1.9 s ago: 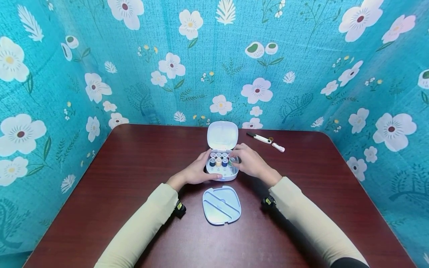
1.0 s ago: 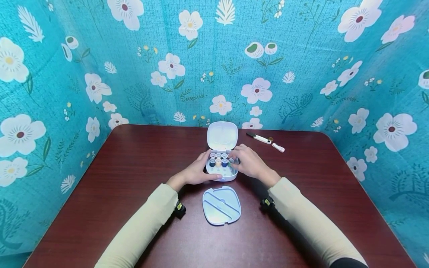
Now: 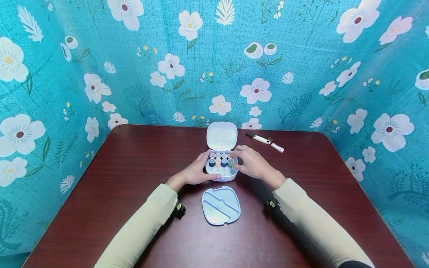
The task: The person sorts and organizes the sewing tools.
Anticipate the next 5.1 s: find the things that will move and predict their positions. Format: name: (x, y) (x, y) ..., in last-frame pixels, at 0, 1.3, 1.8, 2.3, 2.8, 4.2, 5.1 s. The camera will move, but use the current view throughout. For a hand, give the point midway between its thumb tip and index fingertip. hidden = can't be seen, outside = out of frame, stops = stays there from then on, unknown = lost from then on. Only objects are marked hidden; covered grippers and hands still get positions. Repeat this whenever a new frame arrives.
light blue plastic insert tray: (221, 205) (221, 205) (221, 205) (221, 206) (221, 207) (224, 180) (223, 159)
right hand: (234, 162) (223, 188) (219, 202) (219, 204) (220, 205) (226, 175) (226, 154)

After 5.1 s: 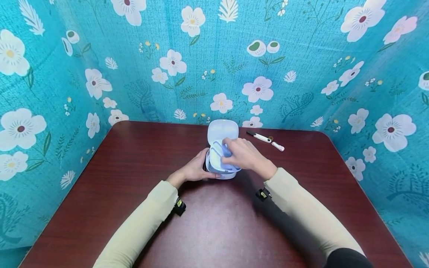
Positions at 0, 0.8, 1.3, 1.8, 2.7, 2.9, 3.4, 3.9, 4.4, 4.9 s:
right hand: (227, 152) (223, 155) (224, 158) (223, 159) (224, 160) (227, 160) (232, 161) (240, 161) (250, 150) (258, 141)

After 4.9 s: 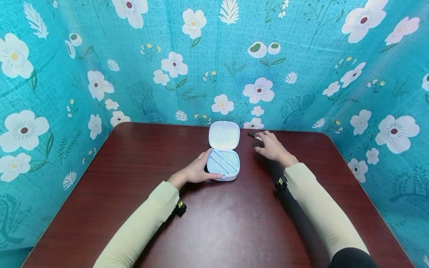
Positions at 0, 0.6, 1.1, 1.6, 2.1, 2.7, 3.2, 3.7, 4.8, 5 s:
white thread snips with black tip: (259, 138) (259, 138) (259, 140) (258, 141) (257, 141) (255, 143) (254, 145) (252, 145) (247, 148) (243, 149)
right hand: (259, 142) (262, 139) (262, 140) (263, 143) (262, 142) (260, 144) (258, 146) (256, 147) (252, 151) (249, 152)

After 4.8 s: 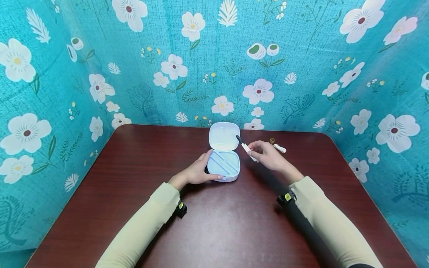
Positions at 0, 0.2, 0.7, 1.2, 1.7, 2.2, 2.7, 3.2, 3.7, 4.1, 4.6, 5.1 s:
white thread snips with black tip: (247, 149) (243, 149) (237, 153) (230, 157) (224, 160) stops
right hand: (252, 151) (249, 153) (243, 156) (236, 161) (231, 163) (230, 165) (229, 164) (228, 163) (230, 164) (236, 161) (242, 159) (251, 157)

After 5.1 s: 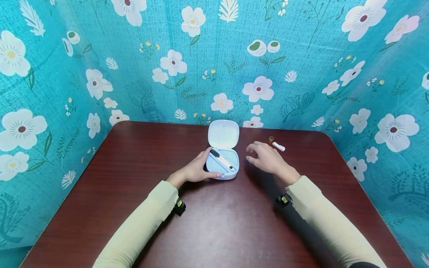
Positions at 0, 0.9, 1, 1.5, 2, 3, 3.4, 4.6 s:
small white and pink needle tube: (279, 147) (279, 147) (279, 147) (279, 147) (279, 147) (278, 147) (275, 147) (257, 146)
right hand: (251, 155) (264, 151) (266, 150) (276, 149) (285, 146) (283, 147) (281, 148) (264, 149)

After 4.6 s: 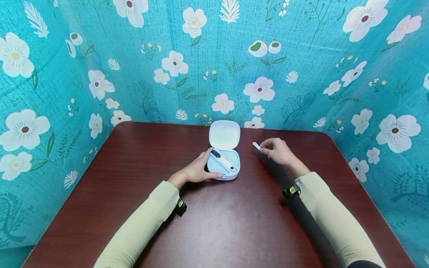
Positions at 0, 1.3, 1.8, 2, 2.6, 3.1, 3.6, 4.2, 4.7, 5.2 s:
small white and pink needle tube: (258, 147) (245, 147) (242, 148) (241, 148) (234, 150) (230, 152) stops
right hand: (265, 149) (251, 150) (247, 150) (246, 150) (239, 151) (235, 153) (233, 154) (232, 154) (234, 153) (240, 153)

